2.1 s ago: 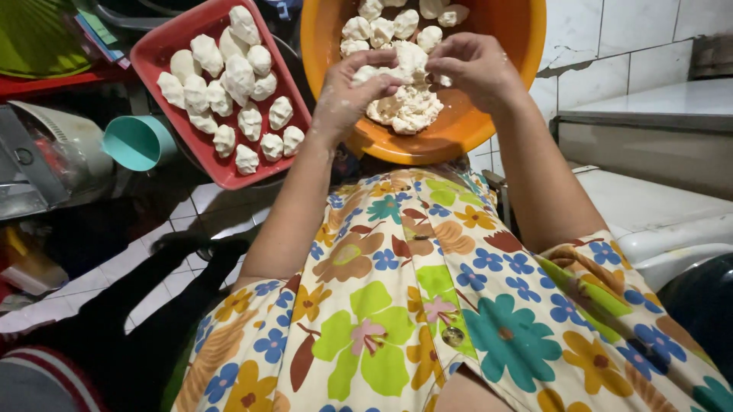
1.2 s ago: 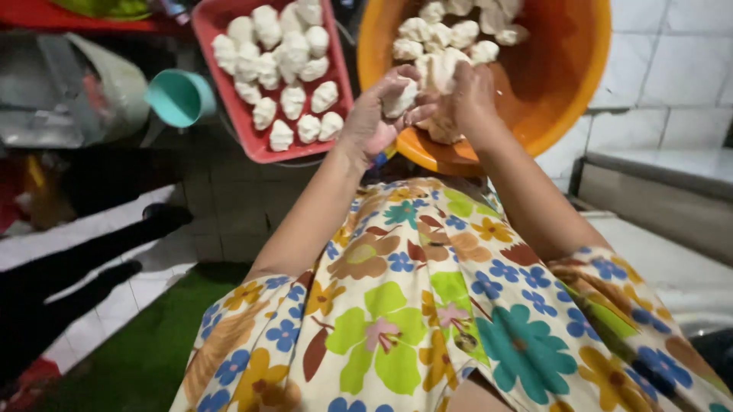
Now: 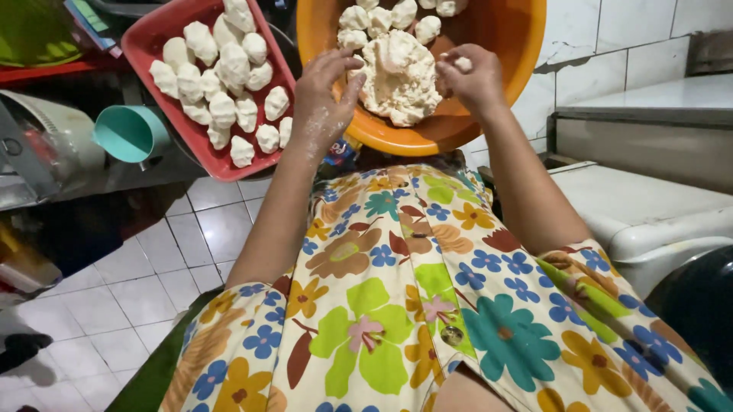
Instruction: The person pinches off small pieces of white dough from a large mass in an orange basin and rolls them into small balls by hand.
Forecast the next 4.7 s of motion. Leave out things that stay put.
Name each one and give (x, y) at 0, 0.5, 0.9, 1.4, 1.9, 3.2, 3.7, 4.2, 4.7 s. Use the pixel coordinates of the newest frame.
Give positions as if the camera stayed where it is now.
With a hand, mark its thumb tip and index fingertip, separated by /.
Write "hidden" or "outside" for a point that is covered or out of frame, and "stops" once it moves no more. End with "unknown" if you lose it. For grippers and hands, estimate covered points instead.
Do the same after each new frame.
large white dough mass: (400, 78) (395, 73) (399, 76) (399, 76) (394, 74) (410, 89) (408, 81) (384, 73) (393, 81)
small white dough ball: (460, 65) (427, 77) (454, 94) (367, 45) (361, 64) (384, 77) (383, 72) (328, 98) (219, 139)
left hand: (361, 78)/(357, 65) (357, 86)/(354, 74) (387, 80)/(386, 70) (386, 31)/(394, 24) (348, 41)/(366, 41) (383, 49)/(392, 54) (365, 47)/(380, 42) (323, 49)/(341, 82) (238, 139)/(215, 117)
right hand: (439, 66)/(443, 61) (417, 80)/(418, 70) (452, 60)/(453, 67) (446, 25)/(392, 49) (392, 76)/(394, 67) (433, 63)/(434, 58) (415, 103)/(421, 71) (386, 87)/(380, 68) (399, 90)/(390, 71)

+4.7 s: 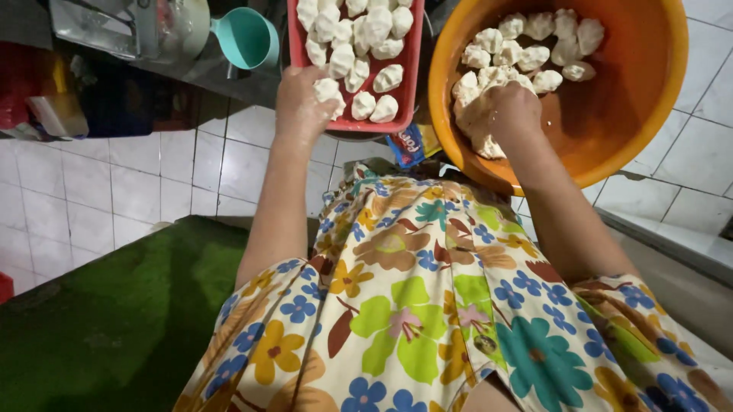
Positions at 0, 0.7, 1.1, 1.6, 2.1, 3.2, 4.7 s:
large white dough mass: (490, 109) (507, 110) (507, 110) (464, 107) (429, 101) (406, 106) (411, 85)
small white dough ball: (328, 95) (261, 98) stops
small white dough ball: hidden (551, 134) (520, 100) (458, 88) hidden hidden hidden
left hand: (335, 102)/(327, 74) (453, 98)/(451, 80) (530, 124)/(531, 83) (441, 63)/(464, 74) (424, 95)/(424, 85) (340, 70)/(362, 92) (395, 45)/(401, 45)
right hand: (491, 119)/(490, 99) (561, 93)/(550, 118) (577, 81)/(514, 83) (458, 131)/(449, 120) (430, 123)/(421, 125) (400, 105)/(398, 97) (411, 30)/(411, 34)

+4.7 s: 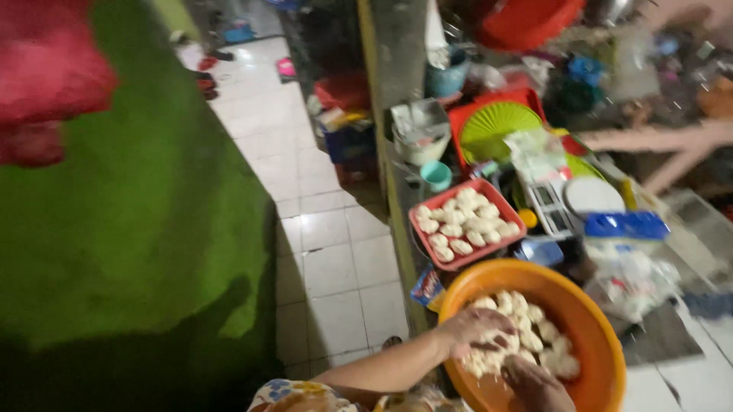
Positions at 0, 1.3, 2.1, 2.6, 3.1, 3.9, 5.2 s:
large white dough mass: (490, 347) (502, 377) (503, 382) (503, 380) (497, 381) (502, 389) (500, 379)
small white dough ball: hidden hidden hidden outside (513, 375) (481, 360) (481, 336)
left hand: (501, 324)/(504, 327) (440, 282)/(440, 269) (472, 404)/(503, 393) (502, 394)/(515, 382) (522, 393)/(534, 392) (495, 350)/(505, 359) (501, 312)/(489, 332)
right hand: (516, 322)/(515, 323) outside outside outside (527, 393)/(524, 393) outside/(530, 409) outside

